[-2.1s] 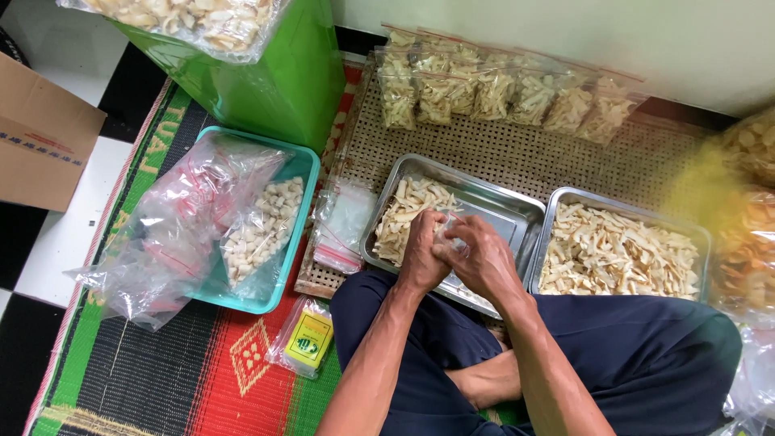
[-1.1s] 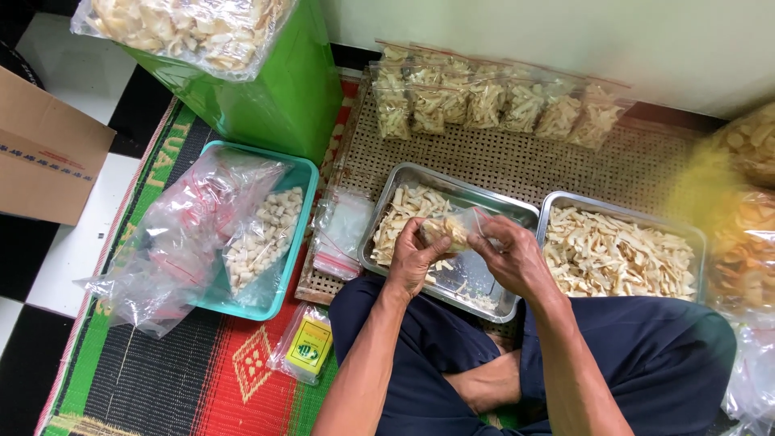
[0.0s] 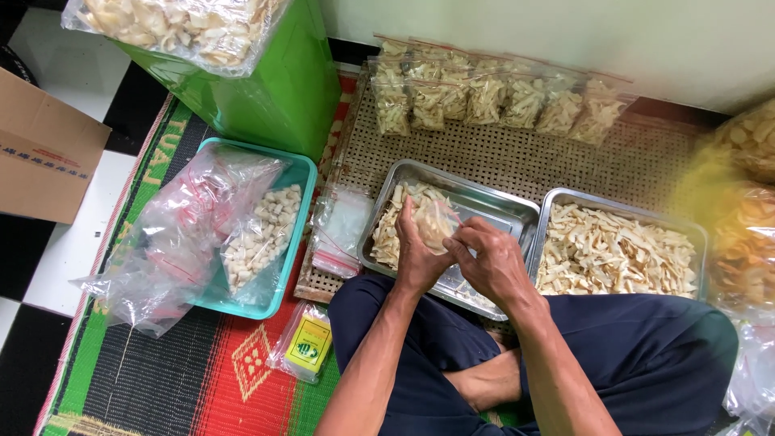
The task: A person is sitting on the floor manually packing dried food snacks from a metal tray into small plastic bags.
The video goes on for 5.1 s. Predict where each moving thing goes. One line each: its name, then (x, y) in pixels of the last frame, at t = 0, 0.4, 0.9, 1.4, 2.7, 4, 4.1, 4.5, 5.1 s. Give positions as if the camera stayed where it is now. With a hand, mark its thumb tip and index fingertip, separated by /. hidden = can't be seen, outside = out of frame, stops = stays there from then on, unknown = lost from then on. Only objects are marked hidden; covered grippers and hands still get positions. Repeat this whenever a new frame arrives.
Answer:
small clear zip bag of snack sticks: (435, 224) (432, 239) (403, 230) (396, 229) (426, 243) (467, 250) stops
loose pale dried snack sticks: (400, 218) (400, 218) (400, 218) (446, 219) (461, 234) (477, 226) stops
left hand: (464, 247)/(409, 195) (458, 251)/(435, 218) (434, 226)/(401, 224) (432, 223)/(401, 219) (452, 242)/(422, 225) (480, 265)/(468, 237) (479, 264)/(467, 238) (476, 258)/(458, 235) (487, 267)/(461, 230)
right hand: (451, 240)/(455, 255) (438, 248)/(437, 242) (427, 245)/(422, 216) (455, 245)/(455, 224) (472, 250)/(474, 230) (486, 253)/(489, 245) (483, 249)/(485, 240) (495, 284)/(498, 268) (497, 280)/(496, 280)

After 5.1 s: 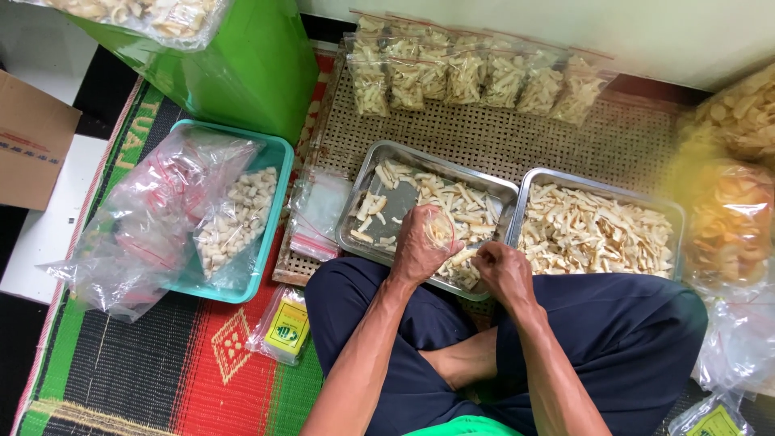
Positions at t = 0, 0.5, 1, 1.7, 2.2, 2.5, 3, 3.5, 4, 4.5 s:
right hand: (476, 261)/(476, 262) (455, 222)/(460, 218) (459, 257)/(460, 250) (457, 226)/(456, 220) (450, 224)/(439, 217) (468, 219)/(466, 214) (454, 264)/(460, 258) (453, 263)/(458, 261) (471, 233)/(478, 226) (448, 234)/(452, 229)

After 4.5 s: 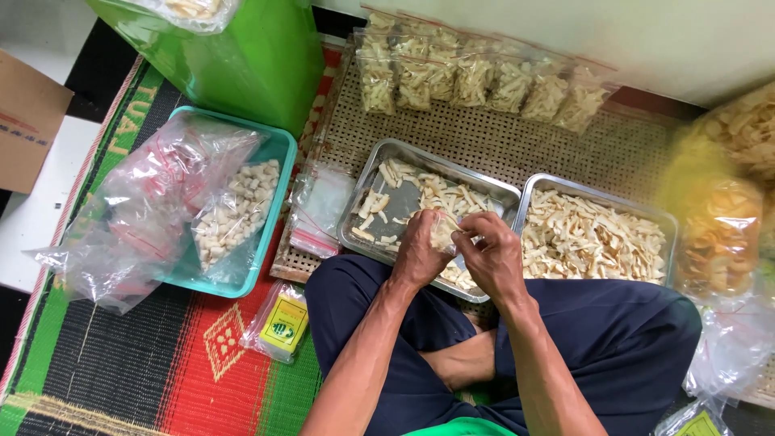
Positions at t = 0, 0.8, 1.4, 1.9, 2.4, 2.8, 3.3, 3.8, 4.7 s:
left hand: (459, 238)/(443, 220) (457, 256)/(451, 229) (457, 240)/(436, 217) (456, 243)/(438, 219) stops
right hand: (454, 234)/(458, 230) (459, 249)/(453, 251) (454, 261)/(456, 228) (464, 252)/(460, 249) (508, 224)/(509, 217) (464, 231)/(461, 221) (449, 234)/(450, 233) (443, 235)/(442, 235) (455, 271)/(464, 262)

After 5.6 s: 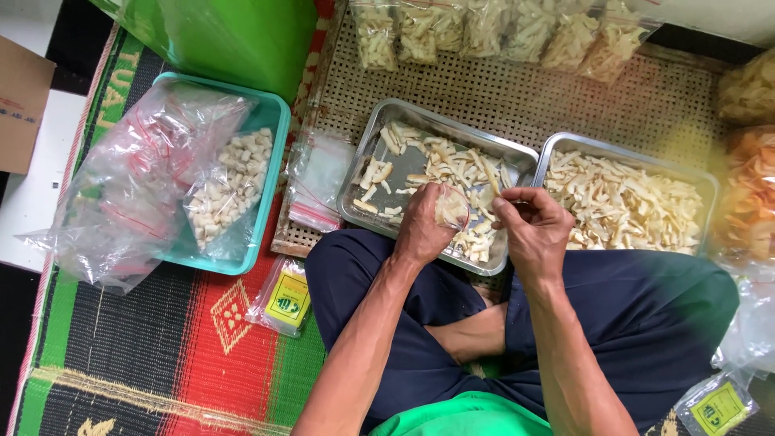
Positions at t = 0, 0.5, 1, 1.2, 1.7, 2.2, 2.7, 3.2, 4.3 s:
small clear zip bag of snack sticks: (452, 208) (450, 208) (447, 208) (448, 210) (452, 215) (462, 217) (462, 211) (457, 212) (485, 200)
left hand: (463, 222)/(447, 196) (463, 223)/(445, 197) (460, 223)/(447, 192) (462, 227)/(449, 192) (462, 228)/(454, 196) (477, 245)/(461, 196) (476, 240)/(453, 193) (475, 239)/(452, 192) (483, 232)/(464, 201)
right hand: (494, 201)/(501, 194) (470, 203)/(477, 200) (459, 217)/(459, 218) (460, 217)/(458, 217) (459, 222)/(455, 221) (478, 203)/(475, 198) (482, 201)/(485, 199) (473, 201)/(465, 189) (515, 192)/(517, 196)

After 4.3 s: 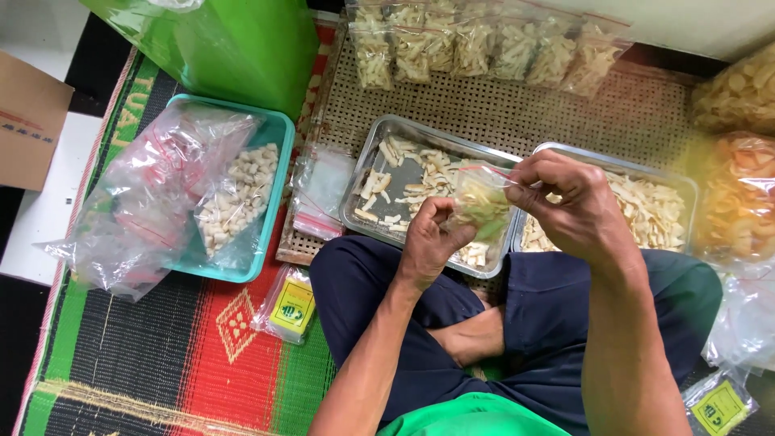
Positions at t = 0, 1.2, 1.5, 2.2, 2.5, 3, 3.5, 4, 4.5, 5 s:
small clear zip bag of snack sticks: (480, 201) (455, 210) (424, 202) (444, 216) (449, 219) (443, 219) (444, 217) (444, 219) (448, 221) (448, 226)
left hand: (479, 231)/(461, 204) (488, 222)/(453, 185) (459, 207)/(421, 180) (471, 229)/(437, 190) (470, 233)/(441, 194) (468, 232)/(437, 195) (470, 230)/(437, 194) (468, 231)/(438, 196) (471, 234)/(441, 199) (470, 236)/(447, 204)
right hand: (506, 191)/(508, 196) (484, 190)/(486, 202) (469, 249)/(480, 239) (498, 236)/(491, 232) (488, 208)/(488, 202) (468, 246)/(469, 235) (476, 244)/(476, 246) (468, 251)/(471, 251) (479, 202)/(488, 196) (459, 210)/(457, 203)

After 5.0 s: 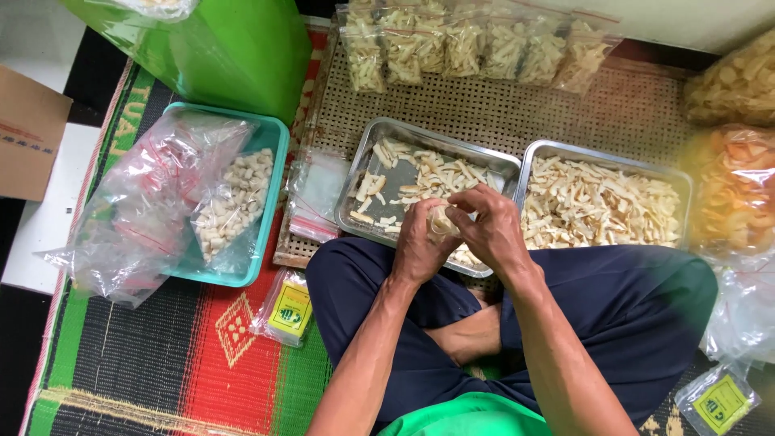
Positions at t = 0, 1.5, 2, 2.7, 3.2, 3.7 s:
small clear zip bag of snack sticks: (442, 223) (453, 226) (470, 227) (489, 221) (497, 212) (505, 217)
left hand: (464, 233)/(441, 202) (448, 221)/(438, 204) (453, 207)/(450, 208) (467, 199)/(457, 209) (492, 192)/(488, 202) (503, 199)/(500, 211)
right hand: (452, 207)/(450, 200) (465, 218)/(466, 211) (483, 210)/(489, 198) (510, 188)/(515, 190) (512, 191)/(526, 183) (509, 191)/(518, 194)

